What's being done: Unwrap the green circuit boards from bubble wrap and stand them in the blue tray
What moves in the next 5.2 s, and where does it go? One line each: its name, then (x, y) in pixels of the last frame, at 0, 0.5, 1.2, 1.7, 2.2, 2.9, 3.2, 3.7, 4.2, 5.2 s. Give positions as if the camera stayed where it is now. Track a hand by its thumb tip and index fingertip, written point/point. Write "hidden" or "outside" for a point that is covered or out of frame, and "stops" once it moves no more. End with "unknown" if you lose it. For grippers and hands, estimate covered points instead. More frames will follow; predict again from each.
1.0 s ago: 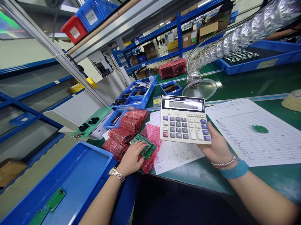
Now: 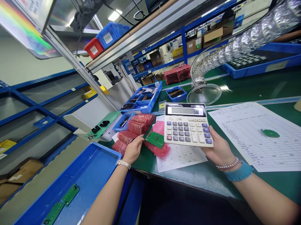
white desktop calculator: (187, 124) (185, 134) (190, 136) stops
green circuit board: (146, 133) (134, 151) (142, 214) (92, 209) (107, 183) (118, 161) (118, 161) (119, 159) (117, 159) (104, 164)
green circuit board: (156, 139) (156, 139) (156, 139) (150, 138) (122, 149) (105, 161) (107, 161) (110, 160) stops
pink bubble wrap sheet: (119, 148) (119, 148) (119, 148) (119, 148) (119, 148) (119, 148) (119, 148) (119, 148) (119, 149) (134, 153)
left hand: (142, 142)/(146, 141) (128, 146)/(125, 142) (132, 202)/(149, 203) (79, 203)/(87, 194) unknown
right hand: (209, 125)/(196, 124) (198, 131)/(193, 132) (165, 144)/(163, 138) (153, 145)/(152, 132) (121, 144)/(121, 141) (110, 155)/(109, 158) (112, 155)/(109, 158) (114, 146)/(114, 147) (122, 153)/(125, 147) (134, 147)/(138, 148)

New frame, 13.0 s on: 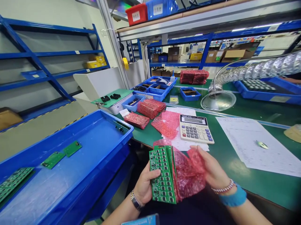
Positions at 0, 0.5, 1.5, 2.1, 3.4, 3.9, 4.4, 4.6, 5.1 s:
pink bubble wrap sheet: (187, 172) (181, 186) (178, 179) (174, 172) (174, 169) (171, 164) (164, 166) (165, 165) (158, 149)
green circuit board: (162, 175) (157, 179) (121, 130) stops
green circuit board: (170, 164) (172, 173) (173, 173) (165, 161) hidden (117, 131) stops
green circuit board: hidden hidden hidden (175, 155) hidden (181, 155) (170, 162) (169, 165) (168, 156)
left hand: (161, 172)/(161, 159) (158, 169)/(158, 162) (120, 122)/(118, 124) (177, 180)/(167, 150) unknown
right hand: (195, 150)/(190, 149) (174, 170)/(167, 165) (176, 165)/(169, 163) (171, 166)/(168, 159) (175, 162)/(171, 152) (173, 160)/(171, 151) (168, 163)/(169, 154) (169, 164)/(168, 155) (174, 158)/(172, 148)

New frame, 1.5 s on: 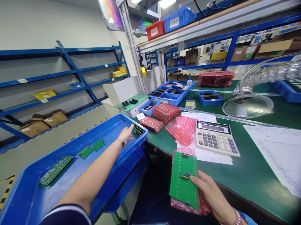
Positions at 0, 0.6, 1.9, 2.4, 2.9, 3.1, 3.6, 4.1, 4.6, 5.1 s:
pink bubble wrap sheet: (190, 187) (186, 180) (186, 176) (183, 170) (176, 171) (176, 170) (170, 153) (178, 159) (174, 164) (175, 163)
green circuit board: (184, 180) (177, 166) hidden (133, 132) stops
green circuit board: hidden (187, 162) hidden (195, 163) (183, 168) (181, 171) (181, 162) (153, 156) (120, 137) (130, 134)
green circuit board: hidden hidden hidden hidden hidden hidden (190, 155) (194, 160) (192, 165) (192, 165)
left hand: (135, 125)/(133, 126) (188, 188)/(179, 155) unknown
right hand: (189, 173)/(181, 169) (182, 173)/(180, 165) (188, 169)/(183, 158) (186, 166)/(184, 157) (179, 169)/(181, 160) (180, 170)/(180, 161) (187, 165)/(185, 154) (199, 158)/(194, 150) (196, 162)/(192, 152) (197, 162)/(194, 152)

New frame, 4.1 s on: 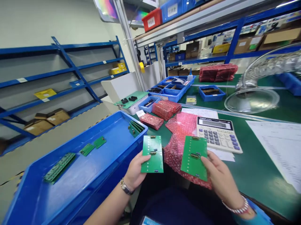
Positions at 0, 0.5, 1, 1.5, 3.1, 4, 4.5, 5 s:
pink bubble wrap sheet: (179, 156) (175, 162) (176, 160) (175, 159) (186, 168) (176, 181) (178, 169) (179, 166)
green circuit board: (153, 154) (121, 135) (131, 131) stops
green circuit board: (195, 157) (193, 162) (194, 163) (193, 162) (129, 134) stops
left hand: (151, 155)/(153, 147) (119, 135)/(119, 130) (130, 131)/(131, 132) (128, 131)/(130, 132) (130, 128)/(129, 130) (173, 175)/(172, 175) (170, 165)/(172, 159) (182, 173)/(181, 162)
right hand: (200, 156)/(196, 148) (197, 160)/(194, 149) (199, 160)/(195, 149) (198, 159)/(195, 149) (195, 167)/(194, 161) (213, 169)/(214, 156) (224, 164)/(228, 159) (191, 195)/(180, 191)

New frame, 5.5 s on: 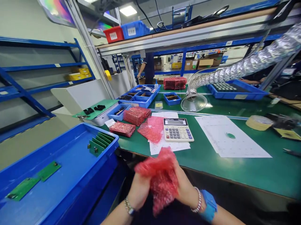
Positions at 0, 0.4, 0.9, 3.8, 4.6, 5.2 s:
white desktop calculator: (178, 130) (178, 130) (177, 127) (195, 118) stops
pink bubble wrap sheet: (152, 129) (152, 129) (154, 125) (179, 156) (183, 155) (182, 142)
pink bubble wrap sheet: (160, 177) (211, 144) (211, 132) (206, 139) (180, 129) (199, 121)
left hand: (158, 168)/(157, 162) (157, 152)/(157, 144) (161, 144)/(158, 133) (165, 137)/(164, 138) (155, 122)/(157, 121) (169, 124)/(172, 120)
right hand: (163, 182)/(169, 154) (209, 144)/(207, 135) (183, 136)/(179, 123) (209, 132)/(203, 129) (208, 140)/(204, 136) (218, 133)/(214, 127)

